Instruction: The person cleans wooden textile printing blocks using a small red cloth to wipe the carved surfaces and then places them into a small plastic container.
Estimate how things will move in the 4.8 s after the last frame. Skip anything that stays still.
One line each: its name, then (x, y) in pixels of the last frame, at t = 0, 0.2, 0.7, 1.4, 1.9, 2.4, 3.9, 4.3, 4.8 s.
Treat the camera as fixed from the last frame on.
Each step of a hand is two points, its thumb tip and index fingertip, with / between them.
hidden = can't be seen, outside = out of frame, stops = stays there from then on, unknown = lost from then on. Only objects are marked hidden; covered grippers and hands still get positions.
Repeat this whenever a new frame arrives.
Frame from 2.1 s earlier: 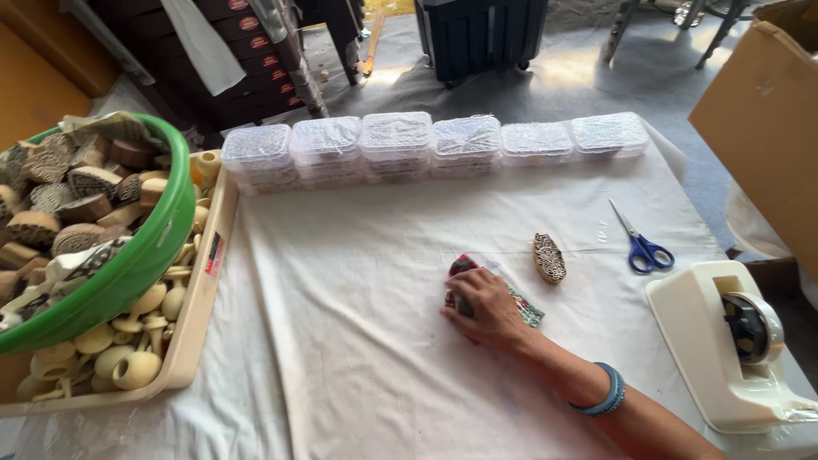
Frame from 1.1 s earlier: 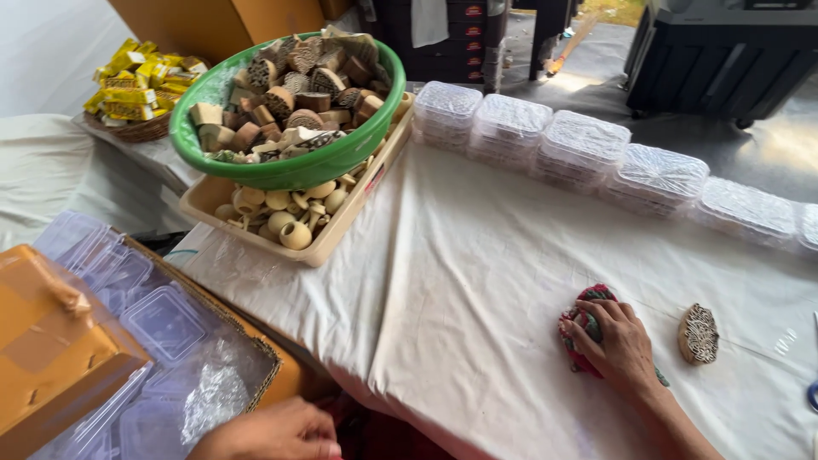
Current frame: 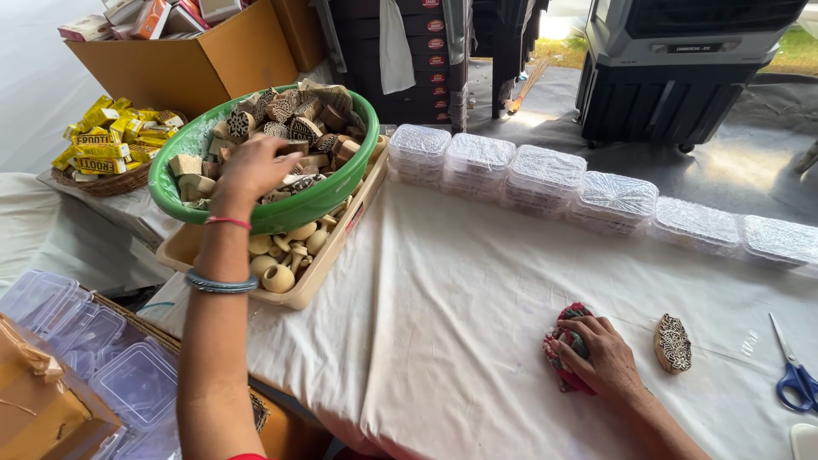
red patterned cloth: (569, 340) (569, 340) (569, 340) (569, 340) (579, 331) (580, 345) (577, 348) (577, 345) (585, 334)
brown carved wooden printing block: hidden hidden (311, 132) (448, 191) (520, 276) (501, 255) hidden hidden hidden
paisley-shaped wooden printing block: hidden hidden hidden hidden hidden hidden hidden (303, 124) (485, 219)
left hand: (300, 155)/(285, 144) (360, 142)/(344, 131) (335, 140)/(324, 134) (430, 173)/(436, 170) (509, 259)/(525, 269) (491, 234)/(509, 245) (308, 172)/(293, 153) (314, 155)/(309, 127) (488, 236)/(489, 206)
right hand: (557, 344)/(561, 325) (556, 345)/(561, 325) (553, 346)/(560, 326) (554, 344)/(564, 324) (560, 373)/(565, 313) (564, 374)/(570, 324) (565, 379)/(568, 330) (565, 374)/(571, 329) (577, 368)/(576, 318)

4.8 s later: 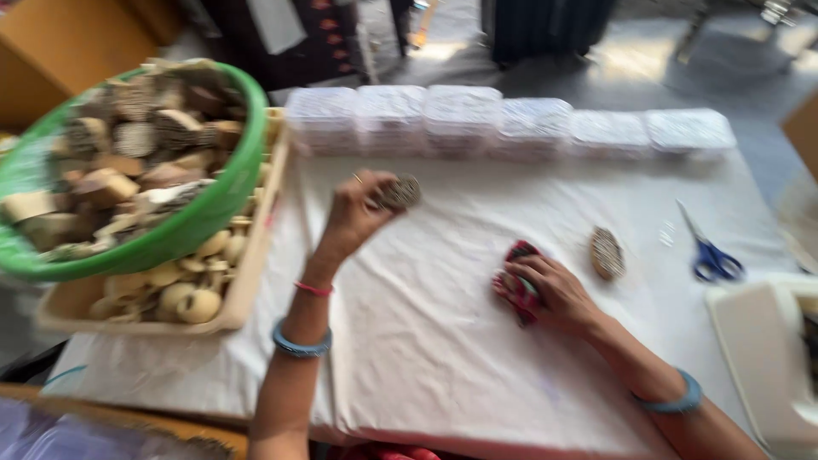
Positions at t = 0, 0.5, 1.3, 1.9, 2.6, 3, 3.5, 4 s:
red patterned cloth: (519, 281) (553, 266) (535, 275) (520, 278) (513, 285) (522, 281) (524, 292) (516, 287)
paisley-shaped wooden printing block: (396, 194) (522, 262) (511, 275) (503, 267) (500, 270) stops
left hand: (404, 211)/(396, 180) (526, 277)/(528, 258) (506, 247)/(520, 256) (499, 243)/(510, 257) (493, 244)/(503, 256) (492, 243)/(512, 266) (488, 247)/(497, 270) (491, 249)/(507, 273)
right hand: (521, 311)/(509, 266) (541, 263)/(545, 241) (524, 282)/(529, 257) (512, 297)/(507, 282) (500, 311)/(496, 293) (509, 297)/(508, 270) (514, 305)/(513, 285) (512, 311)/(504, 278)

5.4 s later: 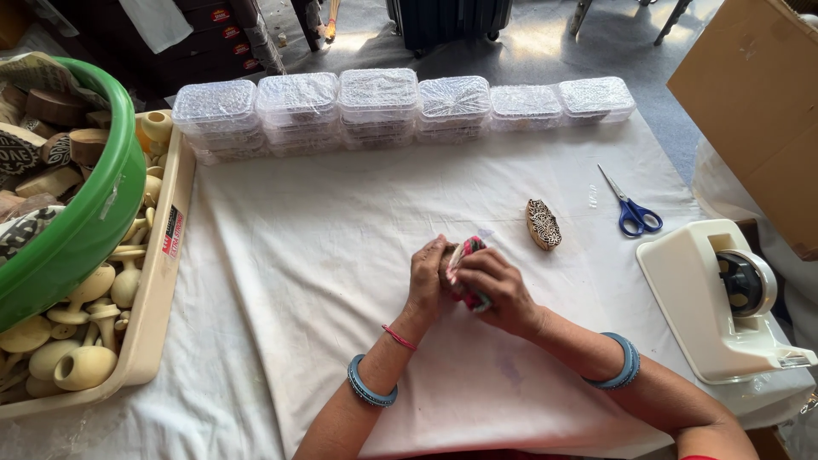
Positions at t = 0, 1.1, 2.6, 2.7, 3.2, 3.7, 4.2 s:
red patterned cloth: (467, 270) (462, 271) (467, 269) (474, 259) (472, 246) (454, 246) (473, 242)
paisley-shaped wooden printing block: (449, 264) (447, 254) (452, 254) (450, 259) (447, 229) (431, 224) (455, 217)
left hand: (440, 238)/(457, 251) (434, 231)/(445, 239) (438, 232)/(451, 243) (440, 230)/(454, 241) (434, 208)/(455, 223) (415, 213)/(430, 201) (438, 218)/(427, 224)
right hand: (466, 297)/(456, 273) (455, 294)/(449, 277) (457, 288)/(453, 272) (475, 267)/(471, 244) (453, 225)/(451, 204) (443, 258)/(439, 235) (450, 241)/(463, 202)

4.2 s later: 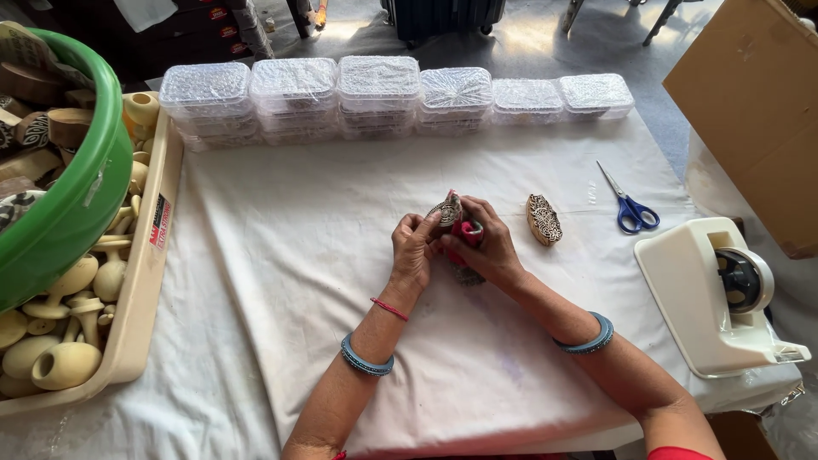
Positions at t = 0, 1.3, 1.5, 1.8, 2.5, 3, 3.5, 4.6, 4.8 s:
red patterned cloth: (468, 239) (467, 234) (470, 235) (467, 238) (474, 242) (474, 244) (481, 238) (461, 242) (447, 230)
paisley-shaped wooden printing block: (449, 213) (442, 219) (439, 213) (441, 219) (453, 217) (452, 222) (458, 224) (440, 226) (427, 228)
left hand: (431, 214)/(420, 220) (433, 215)/(436, 203) (435, 214)/(434, 201) (439, 220)/(438, 197) (442, 219)/(440, 200) (445, 218)/(442, 202) (451, 221)/(449, 205) (429, 213)/(447, 214) (416, 213)/(433, 208)
right hand: (445, 238)/(458, 197) (453, 242)/(462, 222) (447, 235)/(470, 232) (449, 241)/(445, 207) (452, 230)/(469, 222) (472, 227)/(461, 209) (476, 220)/(475, 207) (445, 238)/(442, 207) (436, 262)/(425, 227)

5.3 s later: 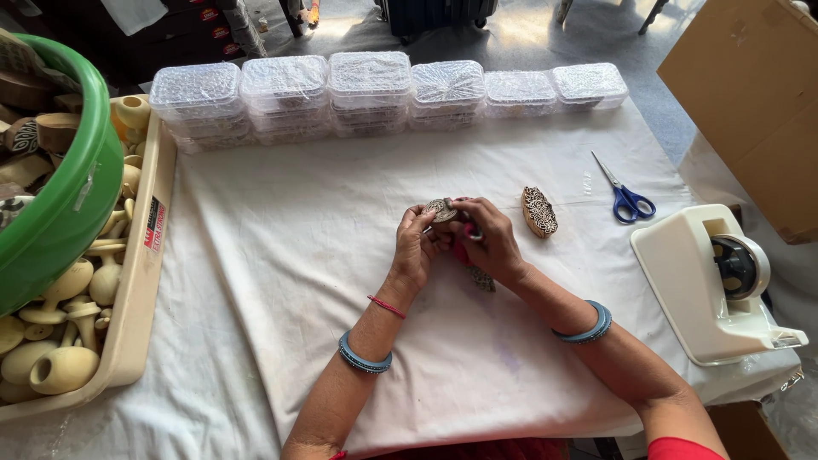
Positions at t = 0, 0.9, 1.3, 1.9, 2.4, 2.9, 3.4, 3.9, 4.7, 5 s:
red patterned cloth: (468, 244) (459, 225) (462, 220) (470, 232) (475, 236) (474, 235) (475, 239) (477, 239) (475, 220) (472, 207)
paisley-shaped wooden printing block: (441, 212) (437, 212) (436, 219) (437, 208) (455, 203) (452, 205) (453, 210) (448, 205) (445, 214) (439, 217)
left hand: (430, 209)/(433, 206) (445, 220)/(433, 198) (453, 225)/(442, 204) (454, 219)/(432, 202) (455, 230)/(444, 191) (454, 226)/(435, 200) (439, 234)/(432, 188) (452, 218)/(435, 200) (456, 224)/(440, 194) (451, 224)/(429, 184)
right hand: (455, 222)/(452, 202) (453, 236)/(443, 216) (453, 237)/(444, 217) (475, 219)/(465, 203) (463, 210)/(468, 184) (446, 232)/(462, 185) (452, 231)/(464, 195) (458, 220)/(468, 191) (459, 214)/(460, 191) (454, 224)/(445, 199)

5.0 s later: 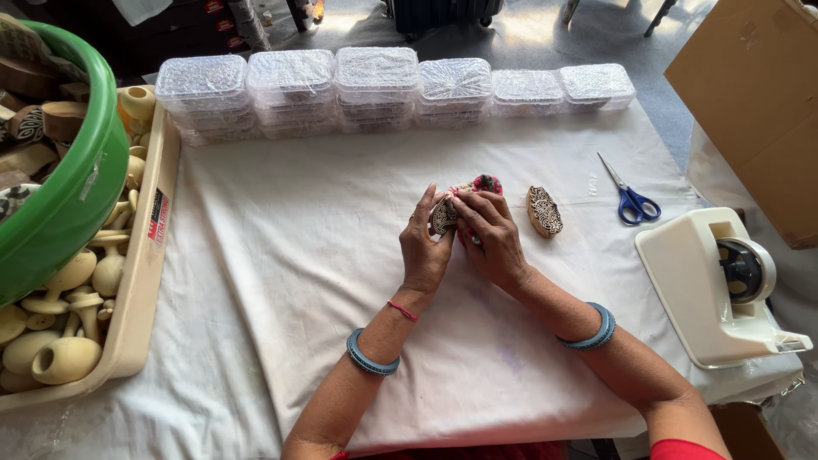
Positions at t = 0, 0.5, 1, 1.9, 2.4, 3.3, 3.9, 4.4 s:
red patterned cloth: (478, 204) (479, 202) (478, 205) (473, 208) (466, 206) (481, 241) (479, 231) (472, 232)
paisley-shaped wooden printing block: (444, 215) (444, 215) (447, 215) (443, 208) (441, 216) (460, 210) (454, 214) (445, 212)
left hand: (456, 222)/(434, 181) (456, 221)/(438, 185) (456, 222)/(444, 187) (446, 223)/(439, 188) (457, 219)/(449, 194) (471, 227)/(460, 190) (463, 223)/(458, 201) (452, 206)/(461, 206)
right hand: (459, 221)/(451, 196) (463, 221)/(454, 203) (465, 225)/(455, 204) (457, 244)/(444, 220) (456, 244)/(438, 223) (473, 207)/(469, 188) (470, 216)/(461, 205) (456, 226)/(457, 194)

